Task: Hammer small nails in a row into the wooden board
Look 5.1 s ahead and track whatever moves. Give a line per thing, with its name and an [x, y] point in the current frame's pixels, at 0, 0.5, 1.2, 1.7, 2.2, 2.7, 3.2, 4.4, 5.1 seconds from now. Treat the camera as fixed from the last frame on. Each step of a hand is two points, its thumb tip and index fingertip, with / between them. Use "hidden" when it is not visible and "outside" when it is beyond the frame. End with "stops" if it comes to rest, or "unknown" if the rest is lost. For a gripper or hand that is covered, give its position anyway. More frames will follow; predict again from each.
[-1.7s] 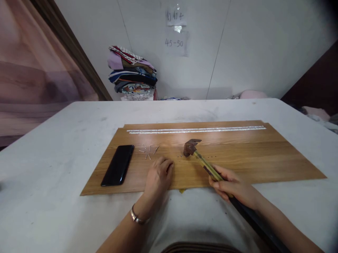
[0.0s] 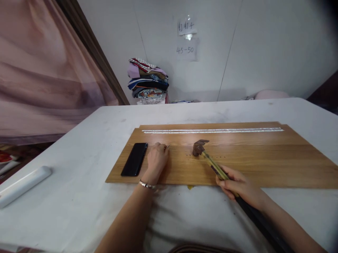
left hand: [167, 147]/[166, 150] [166, 148]/[166, 150] [167, 155]/[171, 155] [173, 154]/[174, 157] [166, 152]/[168, 155] [169, 152]/[171, 155] [170, 152]/[171, 155] [171, 153]/[171, 155] [167, 153]/[169, 154]
right hand: [218, 182]/[212, 175] [218, 182]/[213, 177] [218, 182]/[215, 180] [218, 182]/[216, 180] [217, 182]/[215, 180] [215, 180]/[211, 175] [217, 182]/[212, 175] [217, 181]/[217, 181] [217, 182]/[217, 181]

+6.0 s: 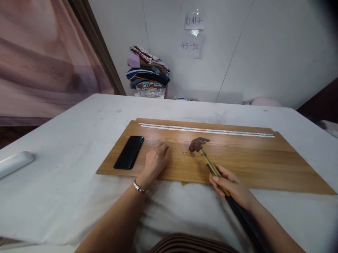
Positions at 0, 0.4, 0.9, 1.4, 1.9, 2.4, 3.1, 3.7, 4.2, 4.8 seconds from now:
claw hammer with yellow and black handle: [228, 195] [241, 187] [229, 179] [236, 180] [236, 183] [235, 184] [234, 183] [234, 184] stops
left hand: [167, 149]/[169, 150] [166, 148]/[169, 149] [167, 149]/[169, 151] [168, 149]/[168, 151] [167, 149]/[168, 151] [167, 149]/[167, 150] [155, 146]/[157, 147] [163, 152]/[163, 153] [161, 151]/[162, 152] [162, 149]/[160, 151]
right hand: [212, 176]/[210, 175] [217, 160]/[214, 160] [209, 152]/[206, 155] [212, 154]/[205, 149] [209, 158]/[200, 150] [208, 159]/[201, 149] [208, 160]/[200, 149] [209, 157]/[202, 146] [206, 161]/[199, 151] [206, 161]/[198, 149]

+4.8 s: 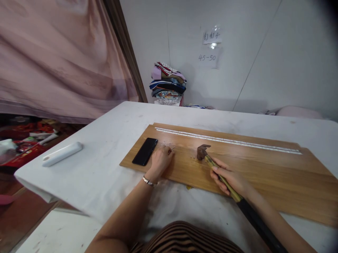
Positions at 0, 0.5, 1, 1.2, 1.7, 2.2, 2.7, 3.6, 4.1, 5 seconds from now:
claw hammer with yellow and black handle: [236, 197] [236, 197] [244, 196] [245, 196] [248, 195] [251, 196] [249, 195] [247, 199] [243, 200] [244, 202]
left hand: [172, 152]/[171, 153] [167, 151]/[169, 151] [169, 150]/[171, 152] [169, 149]/[170, 150] [195, 155]/[197, 156] [199, 158]/[202, 160] [198, 158]/[201, 161] [197, 159]/[199, 157] [184, 159]/[184, 162] [184, 159]/[184, 162]
right hand: [211, 167]/[206, 156] [212, 168]/[206, 156] [220, 164]/[214, 151] [220, 164]/[213, 151] [224, 161]/[216, 149] [225, 161]/[217, 148] [225, 163]/[217, 149] [220, 166]/[214, 152] [217, 168]/[209, 156] [218, 167]/[212, 153]

